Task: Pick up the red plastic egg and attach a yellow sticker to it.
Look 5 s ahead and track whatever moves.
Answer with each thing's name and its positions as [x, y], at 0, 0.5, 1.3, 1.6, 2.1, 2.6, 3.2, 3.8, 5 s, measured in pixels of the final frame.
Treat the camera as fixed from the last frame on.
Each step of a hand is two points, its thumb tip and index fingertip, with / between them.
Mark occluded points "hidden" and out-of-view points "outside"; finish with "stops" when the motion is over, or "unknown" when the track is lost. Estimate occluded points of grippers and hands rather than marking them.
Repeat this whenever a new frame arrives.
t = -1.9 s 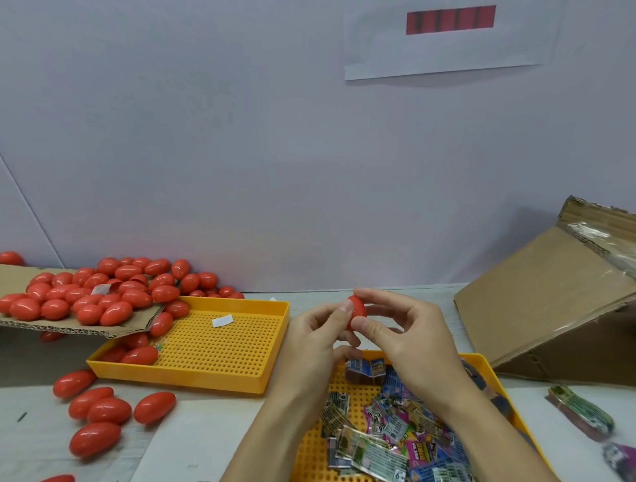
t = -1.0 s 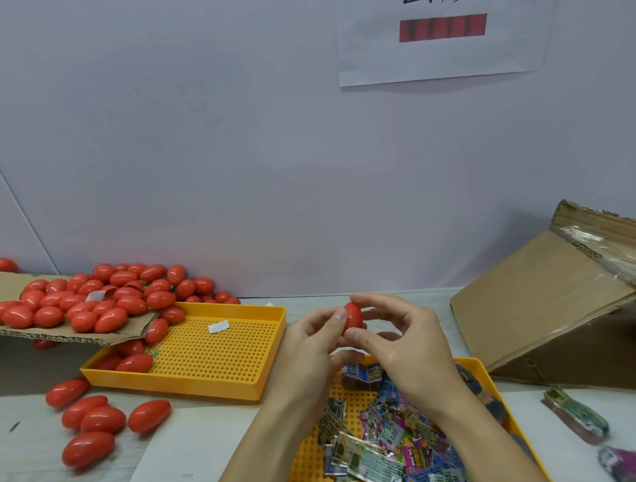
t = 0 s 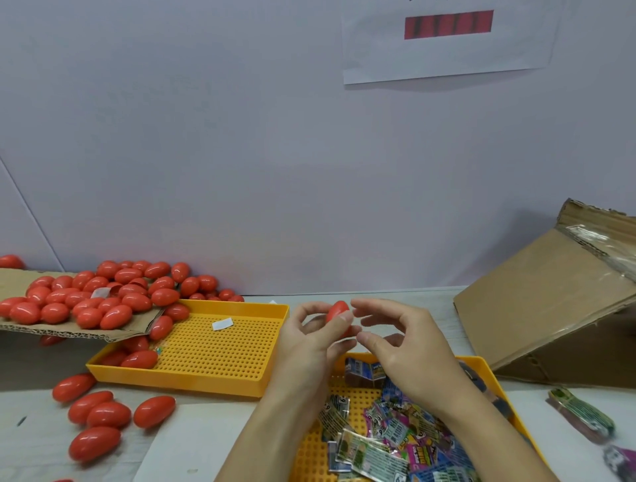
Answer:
red plastic egg: [338, 312] [298, 306] [314, 309] [332, 321] [332, 334] [323, 330] [323, 330] [333, 332] [331, 333]
yellow printed sticker sleeve: [335, 418] [332, 424] [347, 395] [361, 339] [366, 331] [357, 322] [359, 325] [370, 322] [367, 338]
left hand: [351, 312]/[334, 307] [308, 300]/[293, 301] [324, 306]/[310, 301] [337, 321]/[347, 305] [360, 321]/[364, 327] [349, 316]/[354, 318] [349, 315]/[355, 318] [367, 321]/[367, 322] [359, 327]/[367, 342]
right hand: [356, 331]/[347, 302] [314, 404]/[327, 394] [328, 374]/[345, 378] [357, 321]/[363, 337] [363, 317]/[365, 297] [363, 319]/[360, 288] [365, 314]/[361, 293] [372, 311]/[371, 292] [368, 309]/[351, 304]

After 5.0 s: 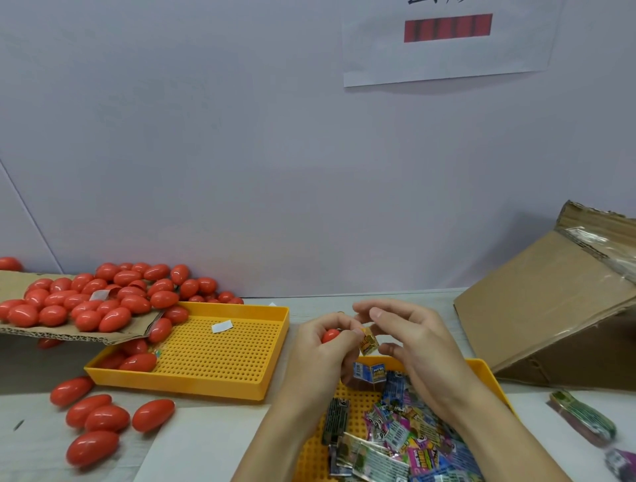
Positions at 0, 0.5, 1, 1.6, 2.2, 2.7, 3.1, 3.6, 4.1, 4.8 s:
red plastic egg: [331, 336] [338, 343] [322, 336] [319, 334] [323, 335] [341, 329] [347, 322] [354, 329] [348, 326] [350, 325]
yellow printed sticker sleeve: [368, 341] [371, 329] [357, 323] [354, 327] [359, 329] [382, 310] [374, 312] [366, 321] [361, 321] [364, 316]
left hand: [359, 329]/[368, 344] [385, 333]/[374, 343] [348, 314]/[352, 318] [347, 312]/[358, 322] [352, 314]/[362, 326] [352, 329]/[351, 313] [357, 324]/[349, 308] [364, 335]/[361, 316] [363, 326]/[347, 307] [365, 324]/[346, 308]
right hand: [369, 311]/[352, 306] [369, 315]/[360, 301] [363, 314]/[360, 300] [364, 306]/[353, 326] [359, 314]/[349, 333] [386, 301]/[382, 305] [378, 307]/[374, 309] [369, 313]/[368, 314] stops

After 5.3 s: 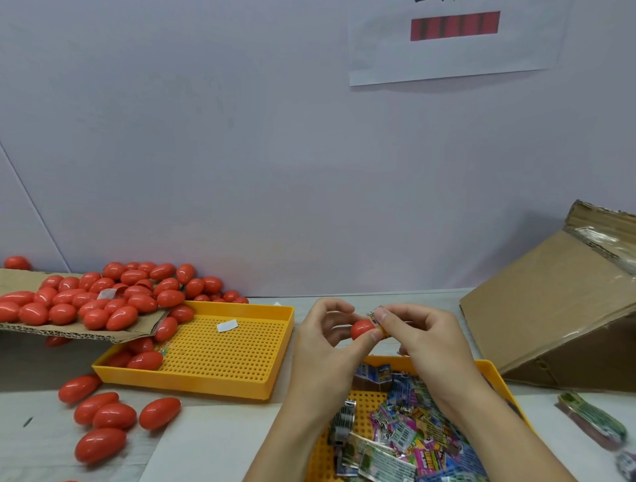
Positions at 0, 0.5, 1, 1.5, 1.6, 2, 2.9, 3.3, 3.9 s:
red plastic egg: [364, 329] [364, 332] [360, 334] [351, 327] [352, 327] [354, 326] [347, 333] [357, 331] [359, 330]
yellow printed sticker sleeve: [376, 321] [374, 321] [368, 321] [363, 316] [365, 316] [363, 319] [352, 324] [361, 324] [362, 324]
left hand: [384, 331]/[359, 309] [389, 333]/[362, 306] [385, 330]/[378, 317] [372, 325]/[362, 312] [372, 325]/[364, 313] [368, 329]/[359, 316] [370, 323]/[370, 340] [352, 308]/[371, 317] [350, 309]/[371, 329]
right hand: [379, 308]/[372, 310] [374, 312]/[370, 314] [370, 319]/[369, 316] [341, 339]/[360, 308] [339, 335]/[361, 311] [347, 338]/[360, 307] [345, 344]/[345, 316] [345, 336]/[341, 314] [345, 336]/[344, 313]

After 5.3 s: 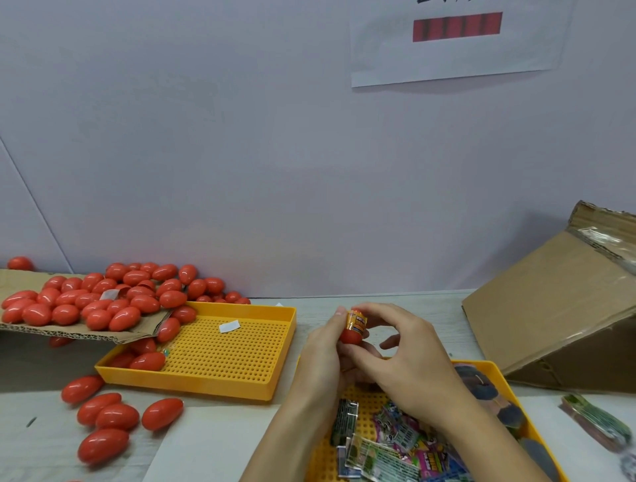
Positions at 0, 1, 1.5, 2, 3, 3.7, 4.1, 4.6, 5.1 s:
red plastic egg: [353, 329] [362, 323] [361, 323] [361, 324] [356, 318] [341, 312] [357, 309] [358, 316] [530, 229]
yellow printed sticker sleeve: [356, 322] [362, 316] [362, 319] [362, 322] [356, 314] [341, 312] [358, 308] [359, 314] [526, 220]
left hand: [342, 306]/[370, 329] [347, 312]/[366, 317] [348, 312]/[371, 326] [349, 310]/[385, 326] [344, 311]/[376, 315] [347, 306]/[345, 304] [347, 307]/[353, 307] [352, 313]/[353, 316] [323, 305]/[344, 315]
right hand: [341, 343]/[345, 311] [356, 337]/[353, 302] [348, 338]/[354, 307] [350, 338]/[349, 314] [348, 332]/[348, 303] [346, 328]/[354, 308] [351, 319]/[352, 296] [348, 326]/[348, 306] [543, 226]/[521, 229]

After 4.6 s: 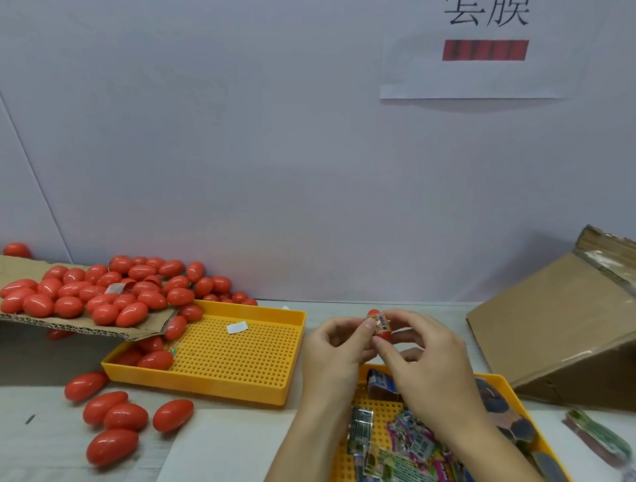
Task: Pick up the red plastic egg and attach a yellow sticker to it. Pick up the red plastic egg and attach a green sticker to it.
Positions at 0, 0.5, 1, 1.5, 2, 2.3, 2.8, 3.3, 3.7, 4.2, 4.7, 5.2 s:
red plastic egg: [379, 325] [550, 250] hidden hidden hidden hidden hidden hidden hidden hidden hidden hidden
yellow printed sticker sleeve: [380, 323] [546, 241] hidden hidden hidden hidden hidden hidden hidden hidden hidden hidden
red plastic egg: [249, 302] [249, 302] [249, 302] [249, 302] [292, 307] [323, 311] [393, 319] [405, 349] [403, 353] [408, 341] [408, 336] [404, 342]
left hand: [372, 321]/[372, 324] [341, 312]/[362, 323] [354, 320]/[374, 330] [315, 304]/[315, 306] [256, 293]/[257, 285] [265, 293]/[267, 287] [394, 315]/[392, 306] [418, 369]/[413, 332] [413, 371]/[411, 345] [392, 327]/[403, 329] [390, 326]/[403, 340] [405, 335]/[405, 329]
right hand: [370, 334]/[372, 315] [563, 249]/[541, 250] [440, 339]/[420, 335] [395, 385]/[384, 398] [392, 381]/[385, 394] [392, 378]/[382, 388] [402, 354]/[392, 338] [417, 350]/[397, 330] [416, 359]/[402, 332] [420, 343]/[413, 322] [401, 353]/[407, 309] [395, 353]/[389, 326]

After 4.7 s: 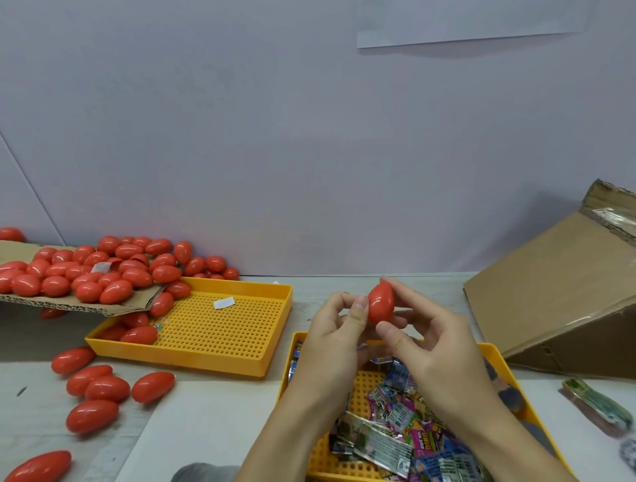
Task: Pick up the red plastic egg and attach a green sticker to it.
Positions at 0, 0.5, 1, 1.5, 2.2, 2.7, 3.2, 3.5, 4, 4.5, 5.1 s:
red plastic egg: [381, 303] [377, 310] [373, 310] [378, 303] [383, 304] [377, 301] [379, 303] [374, 303] [364, 305] [285, 303] [297, 308]
left hand: [365, 294]/[382, 309] [382, 303]/[381, 297] [378, 308]/[376, 308] [383, 300]/[384, 284] [374, 304]/[383, 290] [371, 301]/[383, 290] [370, 297]/[378, 295] [361, 299]/[385, 302] [370, 299]/[370, 299] [289, 293]/[308, 285] [302, 295]/[319, 294]
right hand: [376, 321]/[383, 275] [373, 323]/[366, 295] [366, 325]/[367, 287] [374, 317]/[375, 280] [376, 321]/[376, 285] [373, 328]/[379, 270] [371, 324]/[376, 282] [364, 325]/[373, 282] [366, 328]/[371, 285] [323, 433]/[350, 415] [342, 360]/[335, 372]

